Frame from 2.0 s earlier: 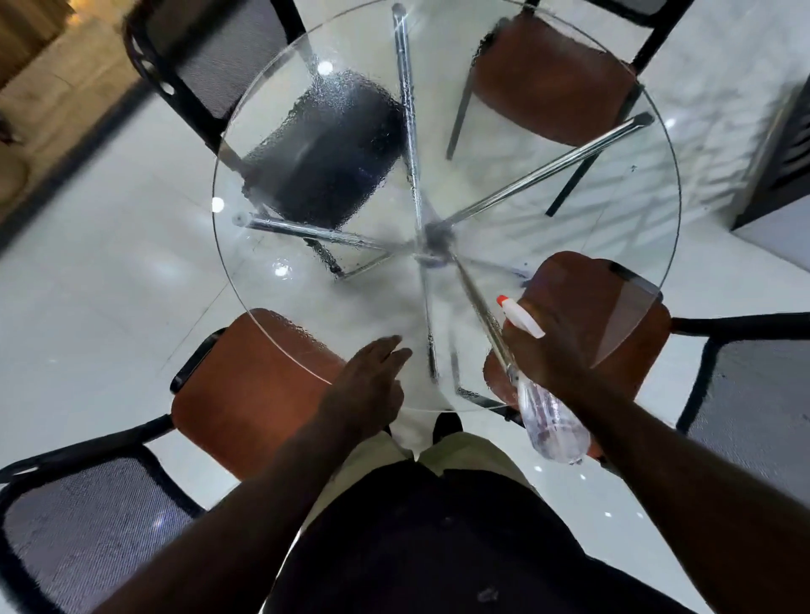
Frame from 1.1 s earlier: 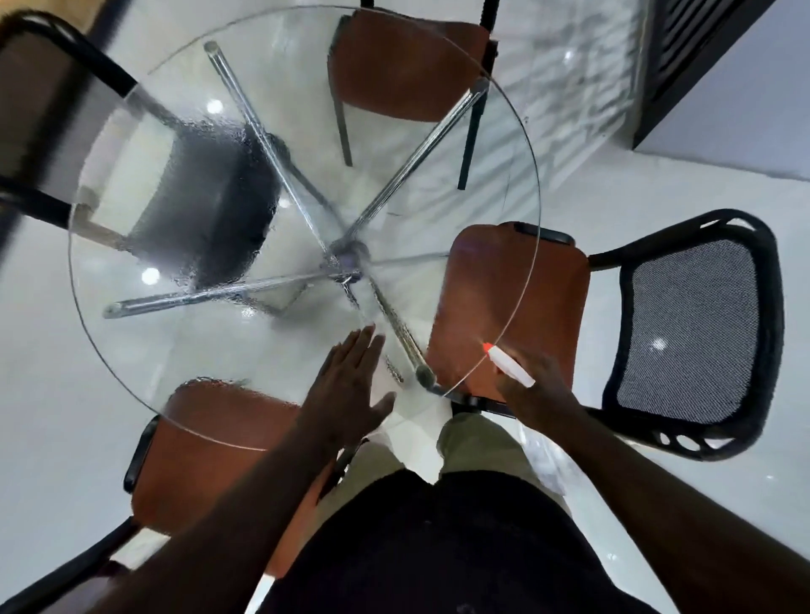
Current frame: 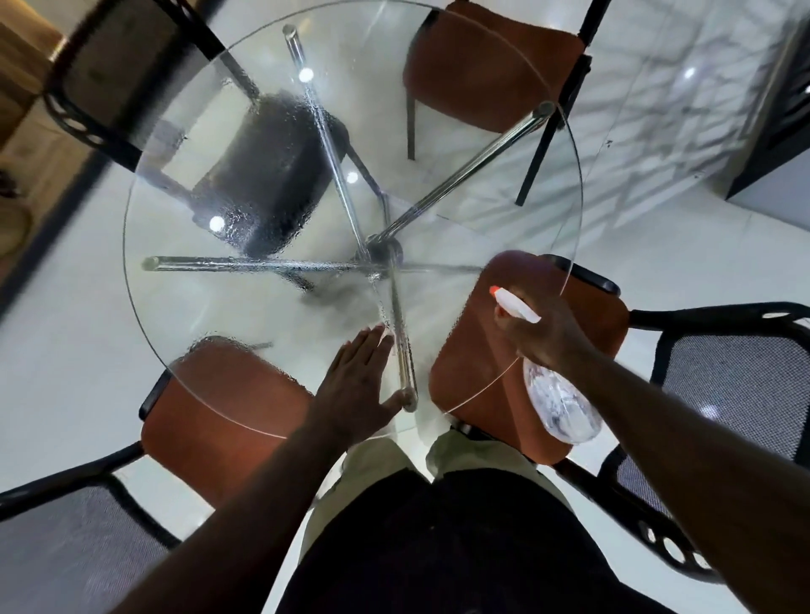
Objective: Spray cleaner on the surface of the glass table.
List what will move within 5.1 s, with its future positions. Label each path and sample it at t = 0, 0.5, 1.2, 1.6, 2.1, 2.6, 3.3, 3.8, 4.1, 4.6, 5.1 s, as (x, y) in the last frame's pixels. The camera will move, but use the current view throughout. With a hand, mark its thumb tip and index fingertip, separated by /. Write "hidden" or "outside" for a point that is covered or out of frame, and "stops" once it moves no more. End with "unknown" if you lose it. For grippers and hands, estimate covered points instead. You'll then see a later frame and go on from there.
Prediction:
clear spray bottle with white and red nozzle: (553, 386) (432, 349) (546, 374) (564, 437) (484, 537) outside outside outside outside outside outside
left hand: (403, 390)/(384, 337) (343, 387)/(331, 337) (396, 375)/(391, 320) (426, 385)/(421, 329) (366, 430)/(370, 370) (417, 502)/(440, 463) outside outside outside outside outside
right hand: (498, 317)/(496, 306) (377, 290)/(389, 291) (545, 288)/(538, 275) (542, 356)/(544, 346) (450, 440)/(454, 429) outside unknown

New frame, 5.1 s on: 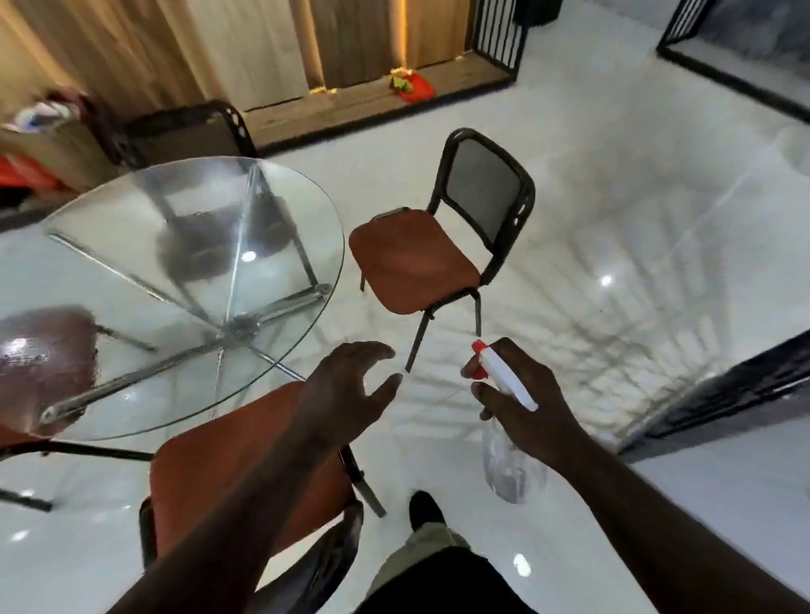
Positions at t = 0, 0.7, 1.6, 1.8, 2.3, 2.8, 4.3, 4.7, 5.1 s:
clear spray bottle with white and red nozzle: (510, 451) (371, 314) (361, 278) (346, 292) (366, 282) (361, 242) (302, 214) (287, 210) (249, 220)
left hand: (396, 375)/(390, 355) (293, 327)/(280, 323) (316, 355)/(280, 348) (312, 360)/(281, 349) (290, 336)/(287, 343) (278, 292)/(269, 296) (237, 279)/(221, 279) (232, 277)/(215, 276) (217, 281)/(203, 291)
right hand: (480, 385)/(476, 365) (334, 292)/(326, 289) (321, 290)/(320, 291) (303, 303)/(300, 303) (329, 290)/(323, 286) (322, 238)/(320, 235) (258, 209)/(262, 213) (236, 204)/(241, 210) (200, 214)/(194, 218)

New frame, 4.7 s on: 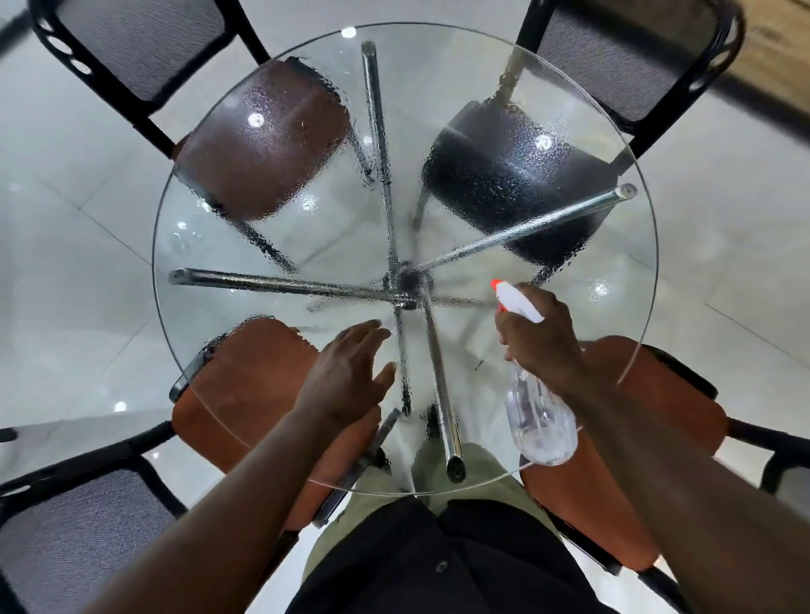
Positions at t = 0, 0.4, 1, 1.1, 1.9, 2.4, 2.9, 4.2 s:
clear spray bottle with white and red nozzle: (537, 400) (484, 348) (439, 383) (444, 382) (531, 579) outside (645, 483) (650, 463)
left hand: (388, 371)/(383, 339) (363, 373)/(352, 345) (325, 398)/(315, 363) (325, 399)/(315, 362) (374, 461)/(379, 415) (412, 473)/(419, 428) (476, 399)/(471, 360) (489, 378)/(471, 340)
right hand: (499, 310)/(500, 309) (448, 271)/(441, 263) (387, 304)/(386, 303) (394, 300)/(394, 294) (542, 471)/(541, 460) (517, 522)/(519, 516) (638, 388)/(628, 388) (601, 371)/(593, 363)

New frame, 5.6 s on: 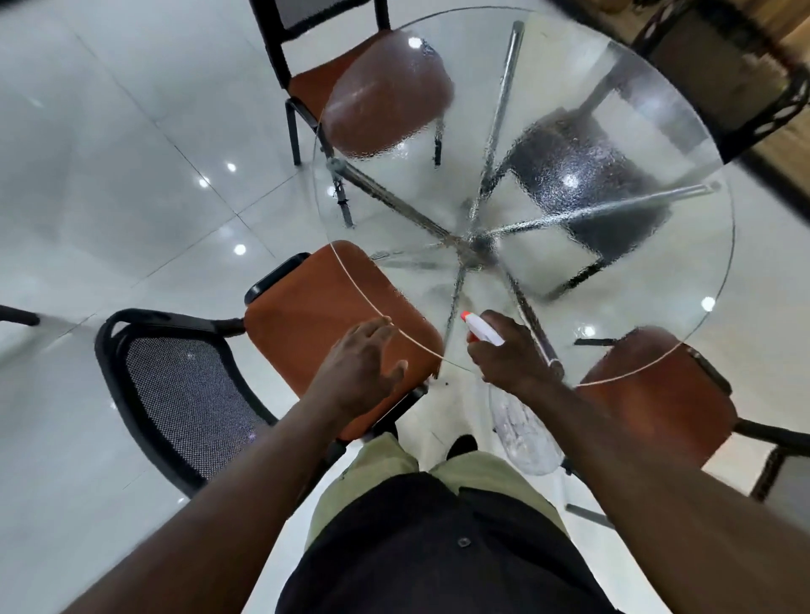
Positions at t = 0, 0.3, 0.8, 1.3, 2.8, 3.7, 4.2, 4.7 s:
clear spray bottle with white and red nozzle: (519, 415) (568, 464) (644, 463) (765, 511) outside outside outside outside
left hand: (408, 361)/(398, 323) (464, 369)/(458, 332) (582, 414)/(576, 364) (742, 427)/(747, 366) outside outside outside outside
right hand: (475, 349)/(475, 344) (559, 378)/(562, 376) (707, 414)/(699, 406) outside outside outside outside outside

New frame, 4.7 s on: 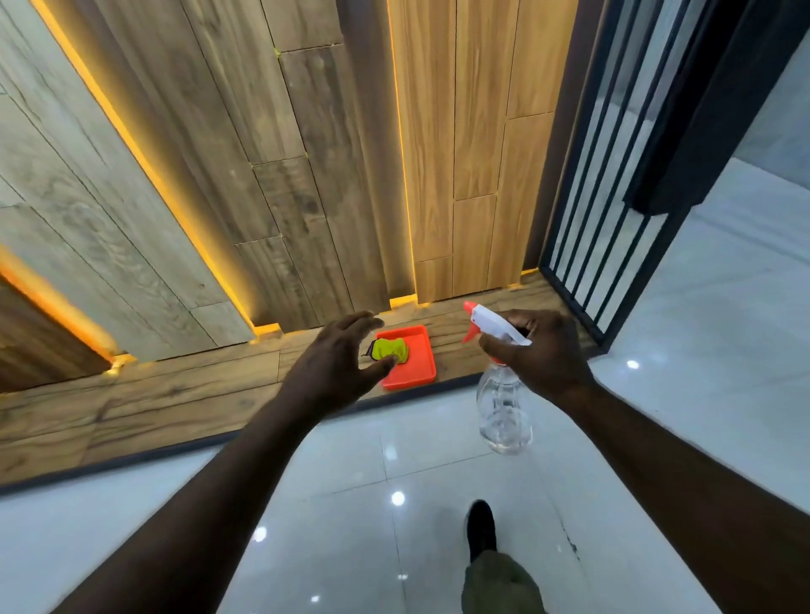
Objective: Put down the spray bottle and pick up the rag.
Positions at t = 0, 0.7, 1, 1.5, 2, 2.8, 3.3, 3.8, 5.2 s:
clear spray bottle with white and red nozzle: (502, 395) (445, 294) (422, 301) (415, 331) (416, 339) (419, 338) (419, 338) hidden hidden
yellow rag with black trim: (390, 349) (390, 349) (390, 349) (390, 349) (390, 349) (386, 347) (387, 291) (367, 201) outside
left hand: (396, 360)/(381, 318) (386, 280)/(376, 272) (377, 296)/(372, 290) (387, 325)/(380, 322) (390, 333)/(383, 335) (376, 346)/(368, 347) (370, 279)/(360, 278) (358, 185)/(358, 182) outside
right hand: (477, 335)/(487, 325) (432, 260)/(434, 259) (417, 272)/(422, 275) (408, 307)/(409, 307) (410, 320)/(411, 318) (382, 359)/(382, 355) (390, 290)/(393, 282) (371, 211)/(357, 186) outside

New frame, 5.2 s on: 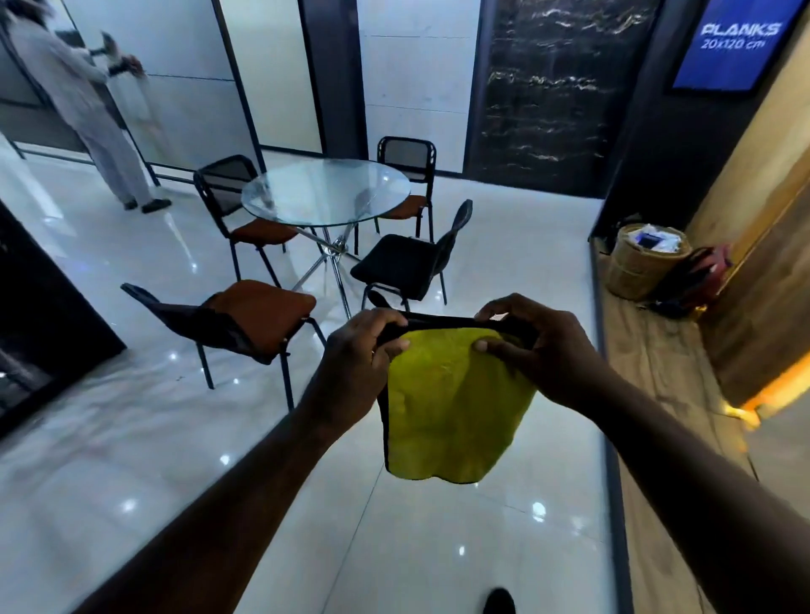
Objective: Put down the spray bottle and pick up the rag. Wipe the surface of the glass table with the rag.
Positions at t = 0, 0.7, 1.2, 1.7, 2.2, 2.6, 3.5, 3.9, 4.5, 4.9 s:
yellow rag with black trim: (452, 395) (426, 241) (389, 248) (368, 195) (372, 164) (346, 127) (310, 188) (314, 201) (313, 205) (299, 202)
left hand: (401, 339)/(400, 325) (386, 209)/(381, 210) (369, 237)/(368, 248) (351, 198)/(342, 197) (353, 165)/(346, 169) (353, 135)/(343, 143) (302, 189)/(300, 202) (306, 208)/(303, 217) (286, 224)/(288, 225) (275, 225)/(288, 226)
right hand: (477, 346)/(480, 325) (441, 208)/(443, 195) (412, 223)/(409, 235) (386, 206)/(388, 194) (384, 157)/(384, 166) (350, 148)/(346, 146) (315, 195)/(317, 196) (318, 205)/(318, 204) (317, 222)/(306, 218) (301, 219)/(289, 217)

